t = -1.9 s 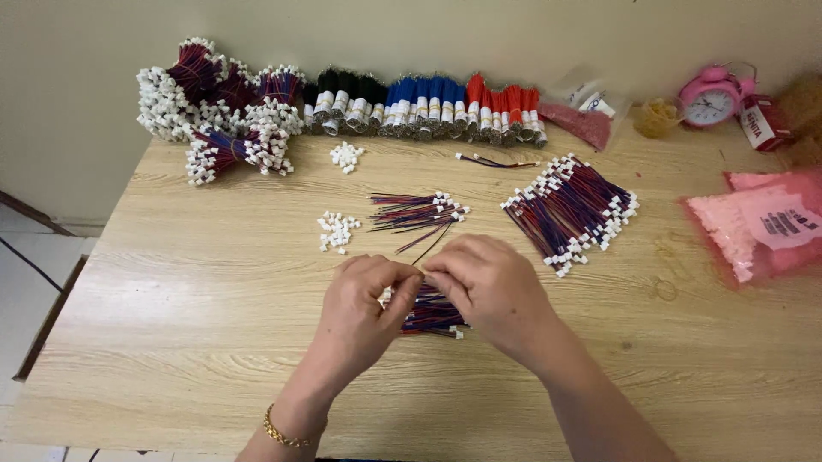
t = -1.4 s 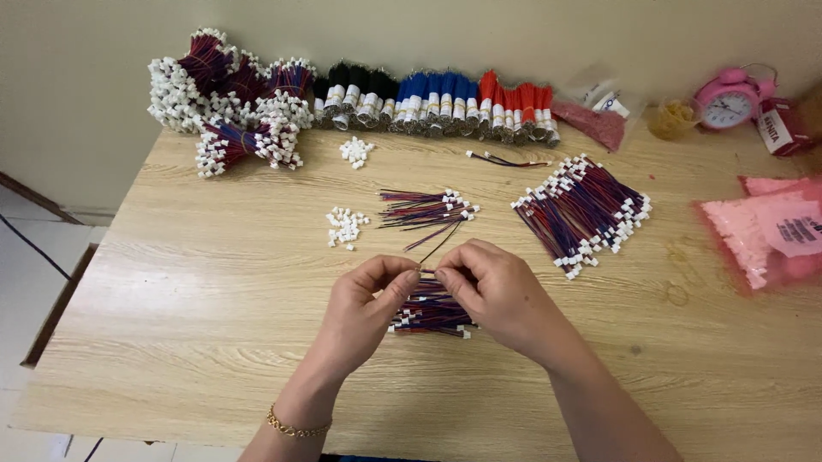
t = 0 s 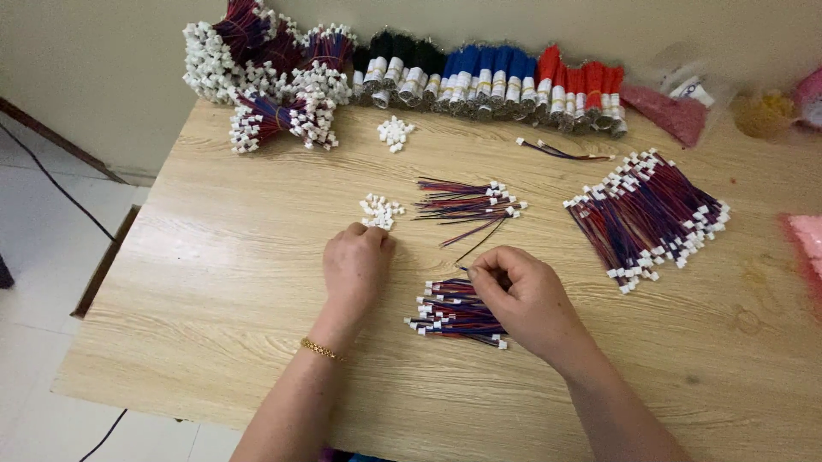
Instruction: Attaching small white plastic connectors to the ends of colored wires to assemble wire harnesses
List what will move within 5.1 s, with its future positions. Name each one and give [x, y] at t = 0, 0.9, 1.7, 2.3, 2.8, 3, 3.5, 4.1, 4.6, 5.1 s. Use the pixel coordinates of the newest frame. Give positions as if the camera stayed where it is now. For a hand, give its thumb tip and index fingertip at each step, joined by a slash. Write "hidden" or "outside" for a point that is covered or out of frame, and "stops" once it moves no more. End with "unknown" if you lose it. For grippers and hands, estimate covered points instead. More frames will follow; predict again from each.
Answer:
red, blue and black wire harness: [467, 269] [470, 284] [471, 290] [472, 287] [471, 287] [471, 287] [472, 287] [473, 284] [467, 273] [475, 274]
left hand: [387, 239]/[382, 238] [439, 269]/[453, 264] [440, 271]/[455, 268] [442, 273]/[456, 268] [446, 275]/[457, 269] [447, 276]/[458, 269] [448, 275]/[459, 270] [453, 276]/[464, 274] [441, 260]/[455, 255] [447, 266]/[460, 263]
right hand: [475, 272]/[475, 276] [480, 289]/[482, 295] [480, 291]/[481, 300] [479, 291]/[482, 301] [482, 292]/[488, 300] [481, 289]/[486, 300] [481, 290]/[489, 299] [478, 287]/[483, 299] [474, 289]/[467, 291] [483, 281]/[491, 293]

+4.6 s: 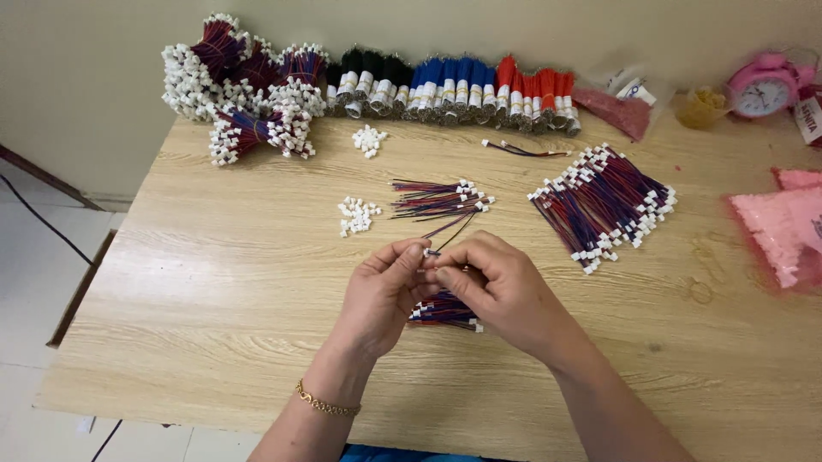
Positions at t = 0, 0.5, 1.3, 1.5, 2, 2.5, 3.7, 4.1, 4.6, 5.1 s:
red, blue and black wire harness: [437, 255] [444, 257] [444, 259] [444, 260] [439, 268] [453, 270] [453, 270] hidden hidden hidden
red, blue and black wire harness: [451, 227] [451, 227] [451, 227] [451, 227] [451, 227] [453, 228] [464, 241] [439, 260] [438, 259] [444, 253]
left hand: [414, 249]/[427, 245] [419, 254]/[432, 251] [420, 256]/[432, 253] [424, 256]/[434, 253] [423, 266]/[433, 263] [411, 261]/[412, 249] [410, 258]/[419, 255] [432, 264]/[438, 264] [428, 261]/[433, 256] [427, 262]/[430, 261]
right hand: [442, 267]/[436, 269] [451, 261]/[459, 271] [453, 261]/[459, 272] [450, 260]/[457, 272] [440, 269]/[445, 275] [486, 224]/[487, 214] [512, 232]/[514, 220] [444, 260]/[442, 260] [453, 263]/[452, 266] [451, 258]/[446, 252]

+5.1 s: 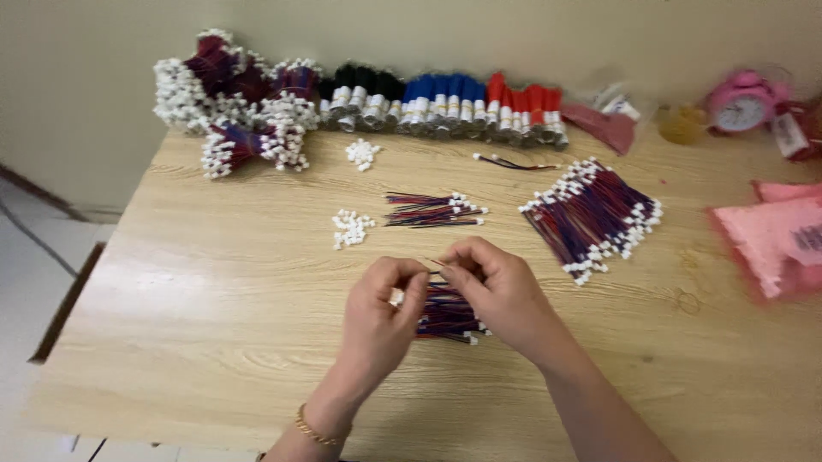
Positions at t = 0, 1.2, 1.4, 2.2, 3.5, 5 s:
red, blue and black wire harness: [441, 266] [430, 275] [438, 283] [437, 284] [437, 283] [437, 274]
left hand: [424, 275]/[426, 274] [388, 258]/[389, 256] [412, 277]/[411, 269] [412, 276]/[423, 266] [419, 279]/[427, 272] [432, 275]/[439, 268]
right hand: [447, 271]/[443, 265] [438, 282]/[439, 286] [440, 286]/[440, 292] [445, 287]/[447, 294] [445, 284]/[451, 291] [443, 280]/[443, 288]

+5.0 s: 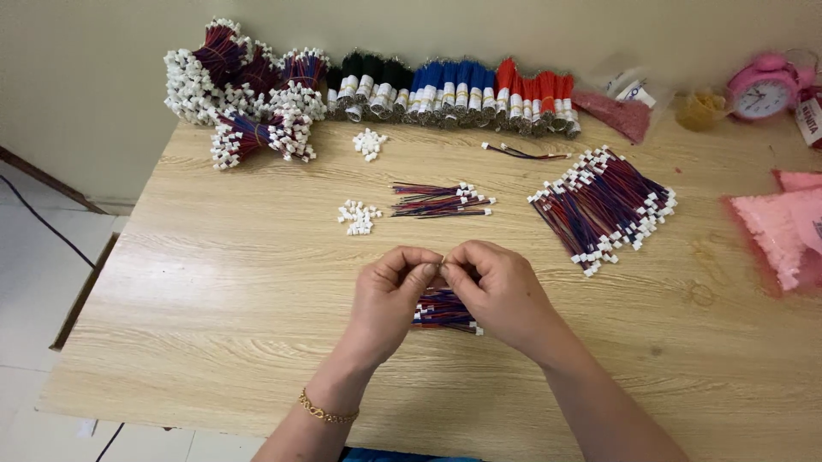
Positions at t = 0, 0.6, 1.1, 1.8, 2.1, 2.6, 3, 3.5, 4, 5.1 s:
red, blue and black wire harness: [441, 263] [435, 258] [439, 262] [443, 261] [437, 261] [438, 262] [431, 269] [455, 272] hidden hidden
red, blue and black wire harness: hidden hidden hidden hidden hidden hidden [450, 211] [446, 215] [460, 224] [441, 261]
left hand: [436, 264]/[443, 258] [417, 254]/[425, 247] [420, 259]/[429, 253] [423, 258]/[431, 252] [420, 257]/[428, 251] [420, 261]/[428, 254] [420, 267]/[427, 262] [406, 273]/[407, 264] [447, 248]/[446, 224] [432, 266]/[437, 271]
right hand: [447, 269]/[447, 277] [438, 276]/[434, 273] [446, 269]/[453, 276] [448, 265]/[454, 276] [446, 262]/[450, 271] [444, 260]/[449, 273] [434, 271]/[440, 276] [480, 216]/[483, 213] [492, 239]/[489, 235] [447, 261]/[448, 259]

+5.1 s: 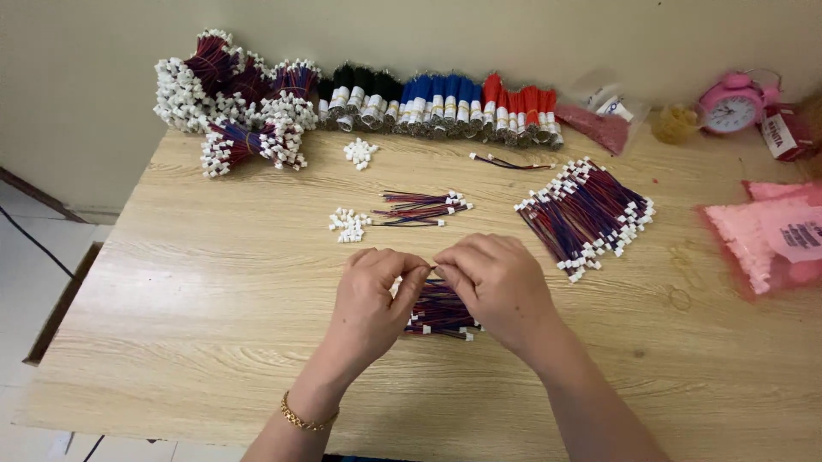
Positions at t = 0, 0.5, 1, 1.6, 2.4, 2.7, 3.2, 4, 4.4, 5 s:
red, blue and black wire harness: [433, 266] [435, 274] [441, 264] [449, 274] [452, 273] [458, 266] [438, 270] [435, 268] [435, 261] [433, 260]
left hand: [424, 271]/[429, 276] [426, 274]/[430, 280] [434, 275]/[429, 243] [440, 282]/[444, 281] [424, 278]/[434, 285] [408, 273]/[417, 283] [428, 270]/[428, 278] [421, 268]/[425, 272] [419, 263]/[425, 270] [354, 245]/[350, 238]
right hand: [439, 265]/[439, 264] [446, 274]/[446, 273] [472, 270]/[469, 269] [465, 270]/[456, 273] [484, 265]/[474, 259] [503, 256]/[498, 243] [450, 263]/[449, 264] [449, 271]/[452, 280] [453, 258]/[444, 266] [439, 263]/[439, 270]

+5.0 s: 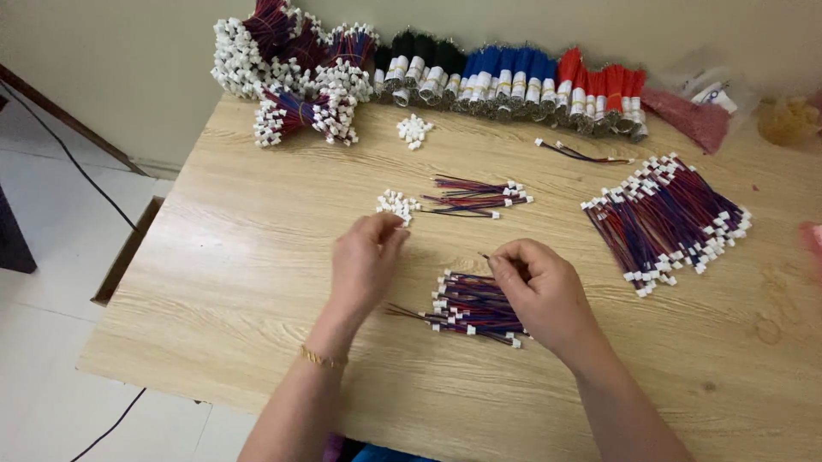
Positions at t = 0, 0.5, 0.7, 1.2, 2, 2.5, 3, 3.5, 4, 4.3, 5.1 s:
red, blue and black wire harness: [488, 258] [493, 251] [490, 254] [495, 257] [487, 285] [489, 287] [481, 278] [486, 268] stops
left hand: [403, 231]/[400, 223] [414, 205]/[416, 202] [415, 210]/[416, 210] [431, 225]/[431, 213] [465, 281]/[474, 269] [472, 282]/[480, 272] [474, 276]/[481, 266] [469, 262]/[478, 255] [468, 270]/[477, 262] stops
right hand: [495, 262]/[493, 269] [500, 259]/[499, 266] [498, 259]/[494, 267] [505, 258]/[501, 266] [494, 292]/[497, 300] [495, 291]/[501, 301] [489, 282]/[491, 289] [491, 282]/[496, 289] [495, 278]/[505, 293] stops

